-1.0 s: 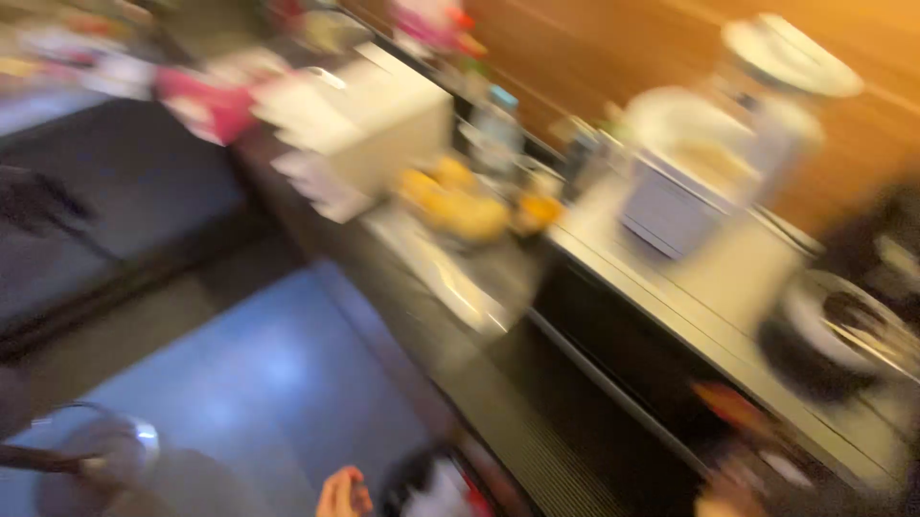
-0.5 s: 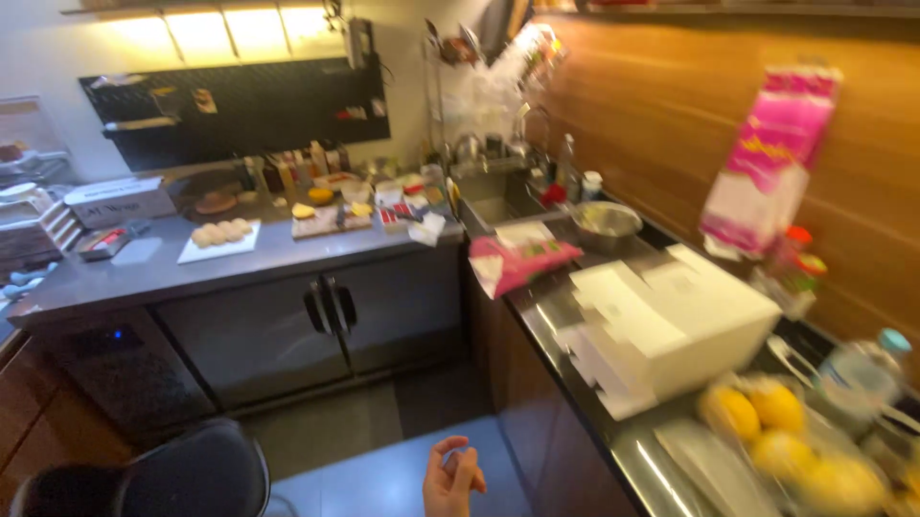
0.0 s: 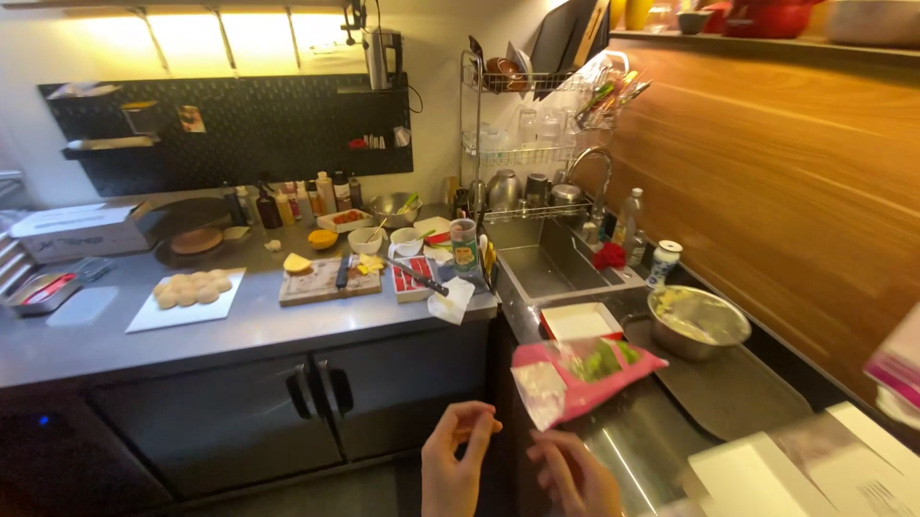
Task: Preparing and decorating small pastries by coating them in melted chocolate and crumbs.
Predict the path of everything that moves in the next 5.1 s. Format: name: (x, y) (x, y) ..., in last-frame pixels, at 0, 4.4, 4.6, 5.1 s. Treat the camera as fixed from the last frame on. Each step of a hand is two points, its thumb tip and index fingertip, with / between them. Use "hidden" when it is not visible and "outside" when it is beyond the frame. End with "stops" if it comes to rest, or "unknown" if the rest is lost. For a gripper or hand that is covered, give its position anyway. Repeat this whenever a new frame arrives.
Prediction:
white square plate: hidden hidden (177, 218) (106, 269)
left hand: (489, 418)/(489, 412) (276, 287)/(300, 287) (196, 324)/(203, 326) (103, 343)/(105, 356)

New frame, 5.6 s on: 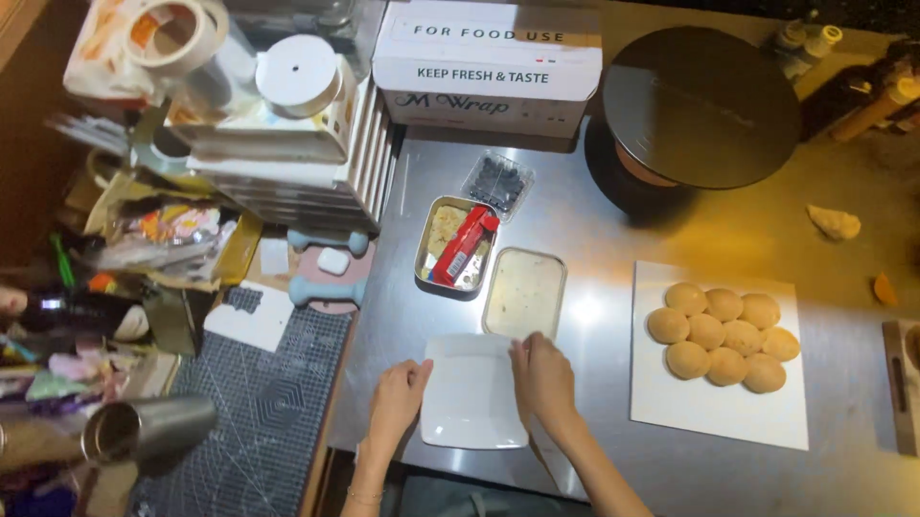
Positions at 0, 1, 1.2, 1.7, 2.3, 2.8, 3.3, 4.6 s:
white square plate: (473, 391) (385, 333) stops
rectangular metal tin: (456, 246) (419, 267) (452, 309) (463, 319) (442, 334) (491, 251) (445, 230) (401, 242)
red cookie packet: (464, 244) (478, 242) (426, 245) (426, 245) (426, 245) (426, 245) (426, 245) (409, 217)
pile of almond flakes: (446, 230) (407, 254) (434, 297) (426, 316) (416, 343) stops
left hand: (421, 355)/(411, 367) (417, 320)/(409, 308) (458, 362)/(451, 354) (421, 362)/(417, 339) (411, 370)/(417, 339) (455, 370)/(454, 336) (480, 401)/(468, 349) (457, 405)/(454, 378)
right hand: (507, 343)/(522, 351) (530, 291)/(558, 263) (509, 350)/(520, 328) (523, 344)/(527, 318) (507, 348)/(514, 340) (540, 270)/(542, 270) (481, 246)/(494, 242) (429, 244)/(452, 223)

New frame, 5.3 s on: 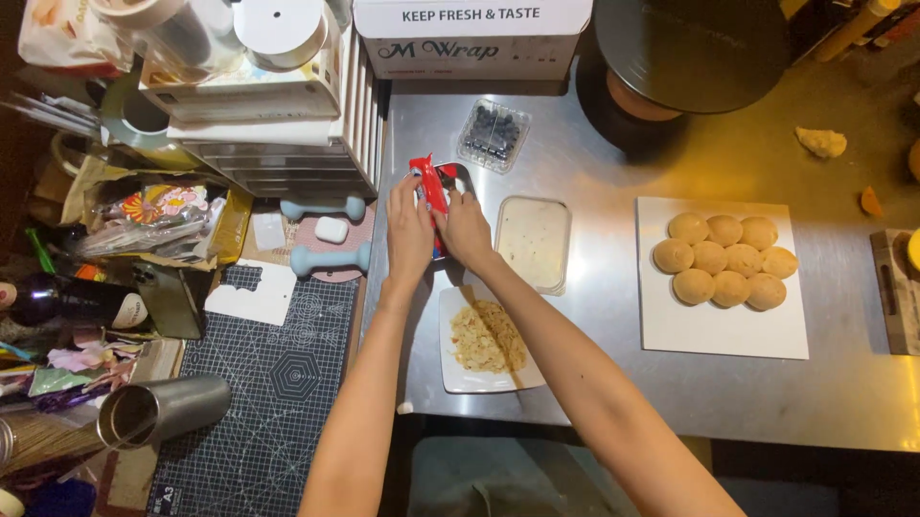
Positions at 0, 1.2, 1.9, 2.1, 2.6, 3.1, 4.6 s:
white square plate: (492, 337) (543, 363) outside outside outside hidden outside
red cookie packet: (430, 190) (416, 223) hidden hidden hidden hidden hidden
pile of almond flakes: (487, 337) (559, 368) outside hidden hidden hidden hidden
left hand: (424, 204)/(416, 181) (472, 363)/(469, 354) outside outside outside outside outside
right hand: (433, 213)/(452, 193) (573, 361)/(571, 352) outside outside outside outside outside

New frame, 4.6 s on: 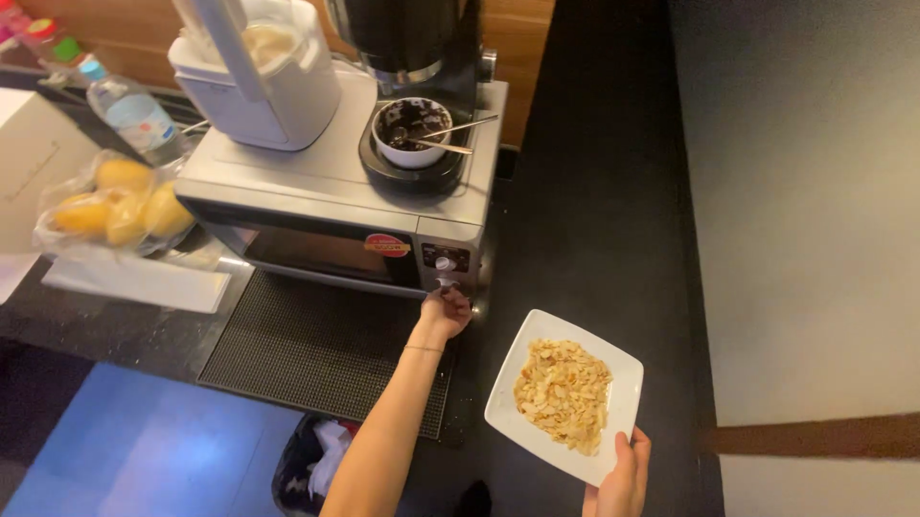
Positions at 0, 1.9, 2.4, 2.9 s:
white square plate: (565, 395) hidden hidden (457, 316)
pile of almond flakes: (563, 395) hidden hidden (456, 317)
paper cup of melted chocolate: hidden hidden (340, 231) (250, 294)
left hand: (441, 283)/(448, 291) (395, 211)/(363, 190) (365, 233)/(326, 210) (292, 330)/(194, 269)

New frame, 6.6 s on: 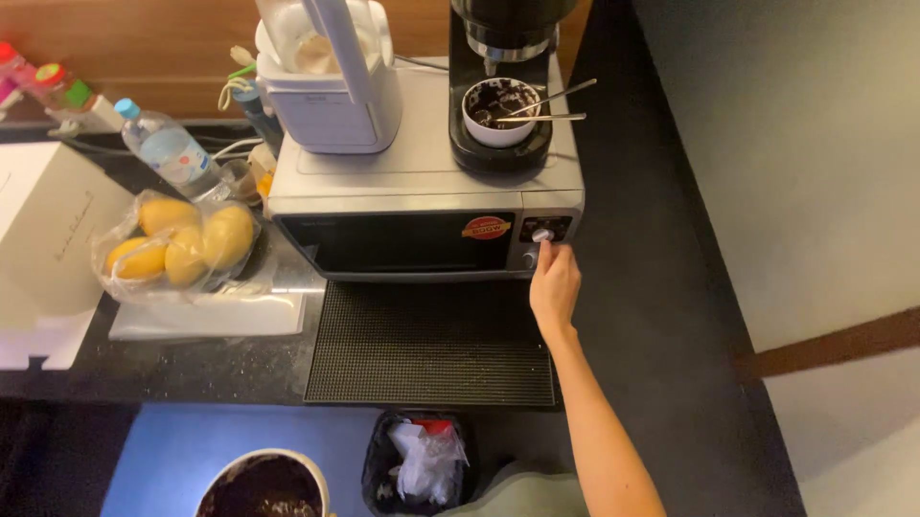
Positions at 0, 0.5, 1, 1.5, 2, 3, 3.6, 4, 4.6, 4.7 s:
paper cup of melted chocolate: hidden hidden outside (341, 491) outside outside outside outside outside outside
long metal spoon: (539, 118) (539, 118) (539, 118) (585, 153) outside hidden outside outside outside outside
right hand: (539, 240)/(547, 242) (510, 265)/(527, 273) (618, 133)/(615, 133) (638, 126)/(621, 132) outside outside outside outside outside outside

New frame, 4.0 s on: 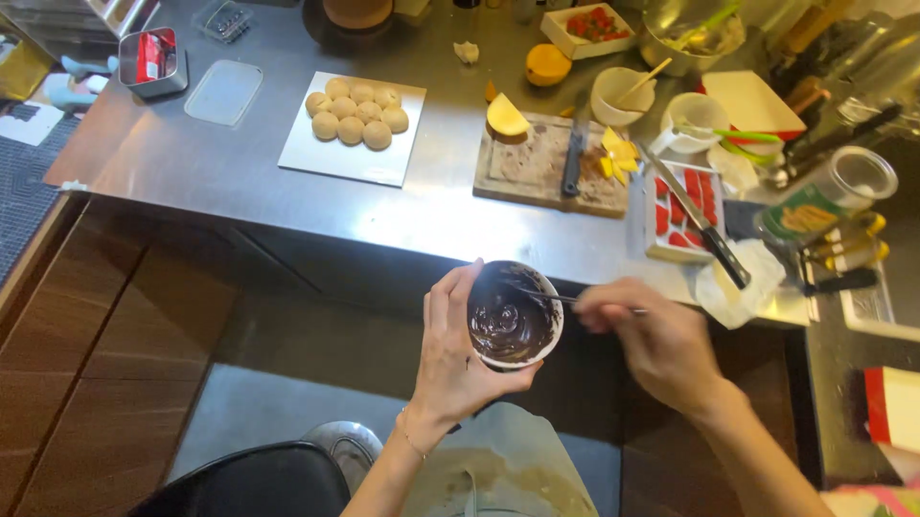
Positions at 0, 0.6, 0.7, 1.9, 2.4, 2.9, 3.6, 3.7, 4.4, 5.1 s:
paper cup of melted chocolate: (510, 314) (484, 187) (487, 183) (529, 150) (529, 150) (529, 150) (529, 150) (529, 150) (540, 150) (532, 84)
long metal spoon: (553, 297) (513, 162) (515, 153) (570, 140) (570, 140) (570, 140) (570, 140) (570, 140) (570, 140) (552, 90)
white paper tissue: (739, 283) (739, 283) (739, 283) (870, 234) (669, 207) (535, 158) (622, 147) (679, 158) (699, 123) (699, 123)
left hand: (531, 359)/(472, 260) (496, 208)/(468, 150) (497, 207)/(474, 148) (547, 201)/(529, 170) (690, 197)/(705, 149) (538, 237)/(569, 204) (498, 185)/(524, 173) (492, 176)/(507, 181) (530, 196)/(534, 125) (542, 138)/(519, 48)
right hand: (605, 306)/(590, 307) (537, 182)/(529, 195) (538, 178)/(528, 188) (850, 263)/(860, 270) (639, 258)/(650, 249) (530, 224)/(531, 196) (637, 192)/(649, 181) (686, 194)/(707, 186) (633, 167)/(622, 167) (567, 81)/(561, 90)

